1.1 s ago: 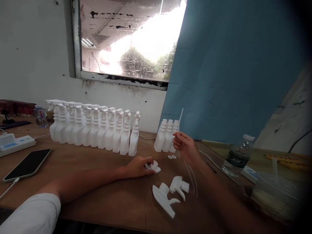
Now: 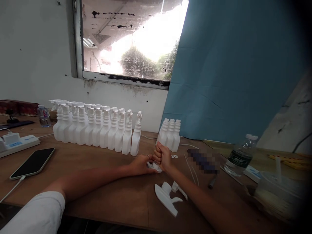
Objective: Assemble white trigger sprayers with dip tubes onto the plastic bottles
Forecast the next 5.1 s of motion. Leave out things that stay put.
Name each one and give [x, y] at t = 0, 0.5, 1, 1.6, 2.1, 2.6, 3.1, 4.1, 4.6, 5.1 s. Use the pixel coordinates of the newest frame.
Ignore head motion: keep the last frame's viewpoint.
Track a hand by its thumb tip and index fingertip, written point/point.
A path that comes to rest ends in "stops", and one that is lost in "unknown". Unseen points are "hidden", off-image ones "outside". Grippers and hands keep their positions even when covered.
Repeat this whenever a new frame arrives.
white trigger sprayer: [155, 167] [159, 167] [160, 163] [189, 101] [174, 132] [174, 112] [232, 87] [201, 102] [165, 120] [163, 120]
white plastic bottle: [163, 133] [163, 133] [163, 133] [160, 138] [159, 137] [159, 137] [161, 140] [159, 145] stops
thin translucent dip tube: [160, 138] [175, 136] [163, 134] [227, 74] [212, 83] [199, 91] [188, 99] [182, 117] hidden hidden
left hand: [158, 174]/[155, 164] [160, 175]/[159, 163] [163, 167]/[161, 158] [167, 118]/[163, 115] [168, 122]/[177, 126] unknown
right hand: [156, 141]/[161, 152] [171, 135]/[167, 141] [185, 131]/[176, 121] [197, 110]/[198, 104] [179, 137]/[178, 133] [174, 126]/[174, 109] [230, 96]/[242, 91] [202, 105]/[208, 99] [167, 120]/[166, 118] [166, 120]/[161, 120]

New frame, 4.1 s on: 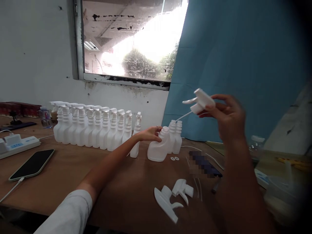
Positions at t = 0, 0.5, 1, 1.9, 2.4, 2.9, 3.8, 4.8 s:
white trigger sprayer: [201, 102] [164, 121] [163, 121] [161, 121] [161, 121] [156, 120] [149, 119] [149, 119]
white plastic bottle: [159, 147] [160, 149] [158, 148] [156, 148] [156, 148] [155, 154] [144, 144] [143, 144]
left hand: [161, 141]/[169, 133] [163, 140]/[167, 132] [162, 120]/[162, 119] [159, 120]/[158, 119] [158, 120]/[157, 119] [176, 138]/[179, 138] [162, 160]/[163, 151] [163, 202]/[166, 186]
right hand: [203, 105]/[209, 99] [166, 121]/[165, 119] [166, 121]/[161, 122] [158, 125]/[159, 122] [159, 125]/[158, 124] unknown

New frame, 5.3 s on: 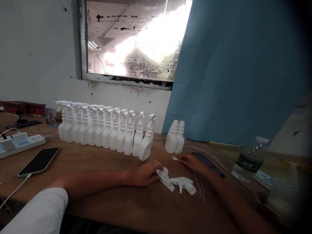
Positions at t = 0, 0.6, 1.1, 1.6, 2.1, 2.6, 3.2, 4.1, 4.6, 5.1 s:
white trigger sprayer: [165, 178] [162, 171] stops
thin translucent dip tube: [198, 181] [198, 181] [198, 181] [198, 181] [198, 181] [198, 181] [198, 175] [195, 160] [183, 140] [175, 143]
small white gasket ring: [179, 160] [172, 154] hidden hidden hidden hidden hidden hidden hidden hidden
left hand: [160, 180]/[164, 173] [159, 172]/[158, 167] [160, 172]/[158, 163] [160, 173]/[159, 167] [160, 172]/[159, 168] [159, 174]/[160, 166] [159, 173]/[160, 167] [160, 175]/[161, 169] [160, 175]/[162, 171] [161, 175]/[164, 171]
right hand: [180, 161]/[179, 162] [174, 154]/[173, 156] [164, 166]/[159, 166] [162, 169]/[160, 169] [165, 166]/[162, 162] [188, 158]/[192, 162] [192, 164]/[189, 161] [194, 146]/[192, 144] [172, 149]/[169, 155] [165, 154]/[164, 160]

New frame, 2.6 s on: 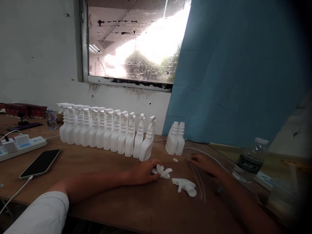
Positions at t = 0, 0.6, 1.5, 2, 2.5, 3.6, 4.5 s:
white trigger sprayer: [162, 172] [161, 170] [162, 172] [162, 172] [161, 172] [161, 172] [215, 141]
thin translucent dip tube: [197, 179] [198, 176] [195, 161] [183, 141] [175, 144] [168, 144] [204, 113]
left hand: [160, 175]/[161, 168] [160, 175]/[161, 169] [161, 177]/[161, 171] [161, 177]/[163, 173] [162, 177]/[165, 173] [162, 177]/[165, 172] [185, 130]/[173, 122]
right hand: [189, 159]/[193, 164] [193, 166]/[190, 163] [195, 148]/[192, 145] [173, 151]/[170, 156] [165, 156]/[165, 162] [160, 163]/[164, 168] [209, 143]/[214, 144]

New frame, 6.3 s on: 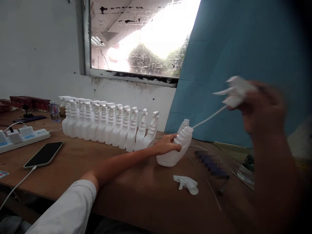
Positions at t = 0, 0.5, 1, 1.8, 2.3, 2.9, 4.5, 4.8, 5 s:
white trigger sprayer: [236, 91] [176, 122] [179, 122] [180, 124] [181, 124] [180, 123] [161, 117] [164, 116] [164, 116]
white plastic bottle: [174, 150] [170, 155] [170, 155] [170, 157] [170, 157] [170, 156] [157, 137] [160, 142] [160, 142]
left hand: [181, 149]/[183, 141] [175, 148]/[178, 139] [181, 119]/[180, 118] [181, 121]/[180, 120] stops
right hand: [227, 94]/[226, 88] [180, 122]/[175, 118] [184, 122]/[179, 121] [175, 129]/[177, 125] [174, 129]/[176, 128] [174, 129]/[175, 127] [167, 124]/[163, 124] [179, 147]/[179, 149] [180, 159]/[177, 157]

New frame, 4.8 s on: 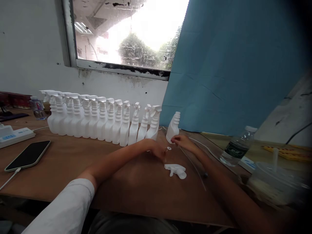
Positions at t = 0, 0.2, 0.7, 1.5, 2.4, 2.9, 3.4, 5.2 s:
white trigger sprayer: [176, 170] [179, 171] [155, 160] [151, 162] [151, 163] [151, 163] [151, 163] [238, 155]
thin translucent dip tube: [198, 172] [198, 172] hidden hidden hidden [182, 169] [183, 135] [209, 137]
small white gasket ring: [169, 148] [169, 148] [162, 146] [152, 156] hidden hidden hidden hidden
right hand: [170, 139]/[170, 141] [171, 149]/[168, 148] [163, 146]/[164, 148] [157, 163]/[152, 162] unknown

